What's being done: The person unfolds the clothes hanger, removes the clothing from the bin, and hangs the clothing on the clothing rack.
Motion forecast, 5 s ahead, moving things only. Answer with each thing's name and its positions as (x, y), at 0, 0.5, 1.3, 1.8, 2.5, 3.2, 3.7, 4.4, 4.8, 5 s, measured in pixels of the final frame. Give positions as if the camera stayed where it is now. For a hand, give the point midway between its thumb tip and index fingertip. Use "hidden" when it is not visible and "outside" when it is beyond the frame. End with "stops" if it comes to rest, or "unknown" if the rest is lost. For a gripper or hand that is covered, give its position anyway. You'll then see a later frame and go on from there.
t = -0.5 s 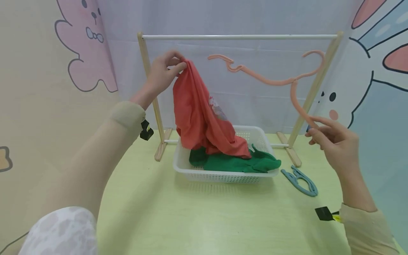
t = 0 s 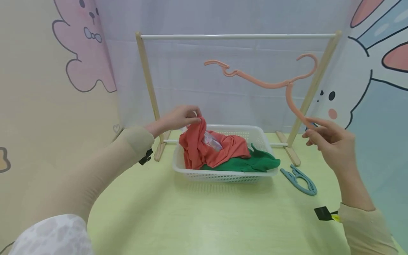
peach folding clothes hanger: (289, 84) (286, 82) (290, 84) (289, 84) (291, 83) (286, 88) (273, 104) (262, 112) (252, 114) (247, 114)
coral red T-shirt: (209, 147) (211, 147) (215, 149) (215, 149) (210, 143) (198, 136) (201, 142) stops
left hand: (200, 121) (222, 124) (205, 150) (200, 150) (198, 111) (189, 92) (186, 103) (184, 109) (192, 115) (198, 117)
right hand: (308, 126) (305, 124) (308, 127) (307, 127) (309, 127) (306, 130) (301, 140) (293, 144) (284, 144) (279, 143)

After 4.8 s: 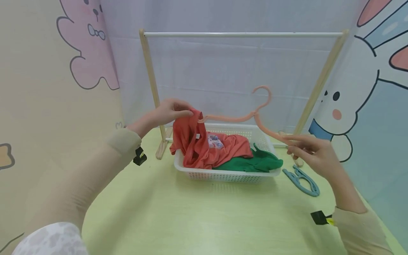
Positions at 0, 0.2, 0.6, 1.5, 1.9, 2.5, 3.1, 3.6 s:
peach folding clothes hanger: (255, 113) (249, 114) (238, 116) (260, 101) (262, 103) (259, 106) (254, 106) (252, 107)
coral red T-shirt: (203, 146) (203, 144) (204, 141) (207, 133) (207, 133) (205, 134) stops
left hand: (194, 114) (200, 116) (211, 115) (183, 101) (176, 101) (175, 103) (185, 103) (191, 105)
right hand: (287, 144) (281, 144) (271, 145) (292, 137) (292, 138) (291, 141) (286, 139) (284, 141)

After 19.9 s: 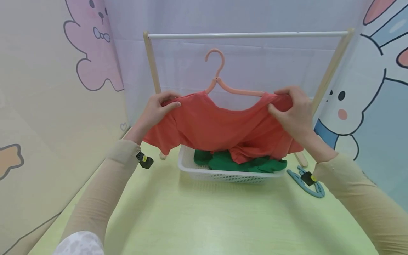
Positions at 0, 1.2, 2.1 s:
peach folding clothes hanger: (217, 79) (231, 72) (242, 63)
coral red T-shirt: (224, 127) (233, 123) (238, 118)
left hand: (181, 101) (166, 100) (160, 96)
right hand: (273, 97) (288, 93) (294, 87)

